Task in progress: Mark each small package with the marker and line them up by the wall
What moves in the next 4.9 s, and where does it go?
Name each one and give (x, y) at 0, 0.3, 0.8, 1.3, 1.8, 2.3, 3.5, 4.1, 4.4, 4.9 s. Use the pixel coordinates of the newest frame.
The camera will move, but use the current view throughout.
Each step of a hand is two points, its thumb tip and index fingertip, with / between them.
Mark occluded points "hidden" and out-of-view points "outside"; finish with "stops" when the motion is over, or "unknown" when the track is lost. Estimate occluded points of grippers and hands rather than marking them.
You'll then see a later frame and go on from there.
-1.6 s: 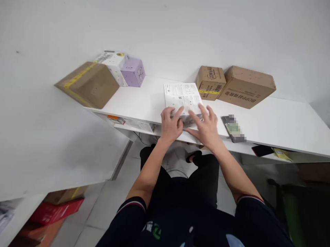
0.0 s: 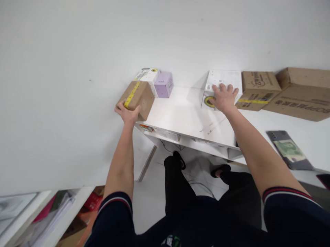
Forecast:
plain brown box with yellow tape: (137, 99) (165, 114) (228, 135) (230, 142) (226, 136) (225, 135) (222, 138) (225, 136) (220, 132) (222, 131)
left hand: (140, 109)/(125, 102) (161, 130)/(147, 118) (201, 139)/(193, 118) (202, 149)/(186, 125) (202, 145)/(188, 125) (201, 139)/(187, 125) (194, 151)/(186, 140) (185, 142)/(182, 138) (189, 141)/(185, 136) (193, 141)/(185, 131)
right hand: (207, 97)/(212, 88) (215, 94)/(222, 83) (258, 136)/(243, 133) (248, 148)/(248, 137) (236, 146)/(242, 133) (235, 143)/(241, 132) unknown

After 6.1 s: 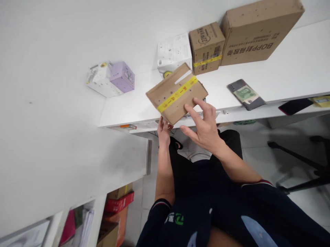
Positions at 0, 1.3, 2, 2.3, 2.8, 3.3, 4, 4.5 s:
plain brown box with yellow tape: (177, 95) (173, 97) (173, 89) (174, 87) (171, 88) (169, 83) stops
black marker: hidden (203, 93) (233, 61) (215, 44) (200, 46) (199, 48) (191, 56) (192, 54)
left hand: (167, 119)/(165, 116) (178, 120)/(155, 96) (179, 110)/(156, 90) (180, 108)/(157, 88) (177, 106)/(163, 94) (175, 103)/(158, 90) (173, 102)/(157, 89) (173, 101)/(157, 87)
right hand: (180, 128)/(183, 105) (199, 97)/(203, 87) (228, 58)/(228, 58) (194, 45)/(199, 38) (186, 44)/(176, 59) (170, 66)/(173, 74) (161, 76)/(168, 80) (163, 75)/(169, 78)

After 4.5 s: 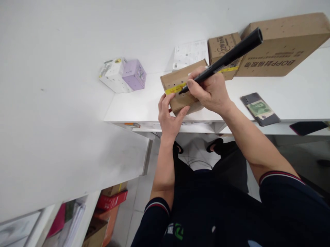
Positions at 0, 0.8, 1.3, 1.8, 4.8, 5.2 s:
black marker: (220, 63) (282, 64) (216, 103) stops
smartphone with banknote in case: (260, 109) (260, 109) (260, 109) (260, 109) (185, 129) (187, 128)
left hand: (187, 107)/(173, 91) (186, 105)/(172, 90) (184, 102)/(170, 87) (183, 99)/(169, 84) unknown
right hand: (184, 80)/(189, 84) (262, 53)/(239, 72) (211, 106)/(216, 107) (232, 105)/(239, 101) (198, 117)/(175, 127) (200, 116)/(176, 125)

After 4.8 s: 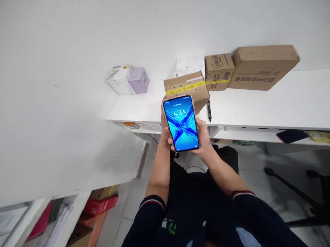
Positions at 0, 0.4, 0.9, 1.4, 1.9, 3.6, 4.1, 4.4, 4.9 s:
plain brown box with yellow tape: hidden hidden (186, 92) (187, 93) (187, 111) (166, 76) stops
smartphone with banknote in case: (181, 123) (183, 123) (236, 113) (248, 112) (252, 115) stops
right hand: (193, 115)/(173, 123) (194, 114)/(174, 121) (239, 110)/(233, 109) (240, 113)/(252, 108) (192, 130)/(186, 99) (186, 112)/(185, 115) stops

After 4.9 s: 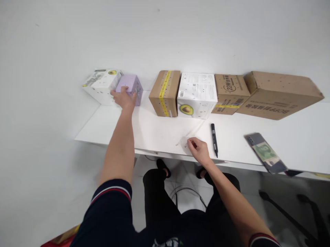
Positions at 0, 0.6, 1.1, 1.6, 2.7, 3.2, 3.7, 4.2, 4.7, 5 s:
black marker: (214, 140) (214, 140) (214, 140) (214, 140) (216, 141) (229, 143) (234, 154) (209, 139) (203, 141) (202, 142)
small purple box: (129, 90) (156, 137) (179, 140) (184, 138) (182, 148) (180, 142) (182, 146) (186, 152) stops
left hand: (137, 94)/(128, 89) (154, 150)/(141, 135) (178, 157)/(157, 129) (185, 148)/(166, 119) (180, 155)/(163, 127) (180, 155)/(158, 131) unknown
right hand: (189, 141)/(187, 143) (195, 138)/(192, 138) (203, 143)/(194, 139) (203, 140)/(195, 140) (214, 141)/(223, 137) (220, 137)/(225, 145) (208, 137)/(203, 131) (184, 133)/(189, 137) (180, 137)/(185, 140) (180, 138)/(184, 141)

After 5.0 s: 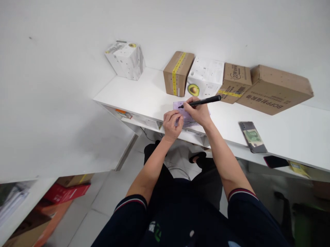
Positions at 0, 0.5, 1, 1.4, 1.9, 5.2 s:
black marker: (201, 102) (201, 102) (207, 116) (209, 123) (209, 123) hidden
smartphone with banknote in case: (253, 137) (253, 137) (253, 137) (253, 137) (251, 137) (202, 133)
small purple box: (185, 113) (185, 113) (191, 113) (191, 114) (192, 114) (185, 114)

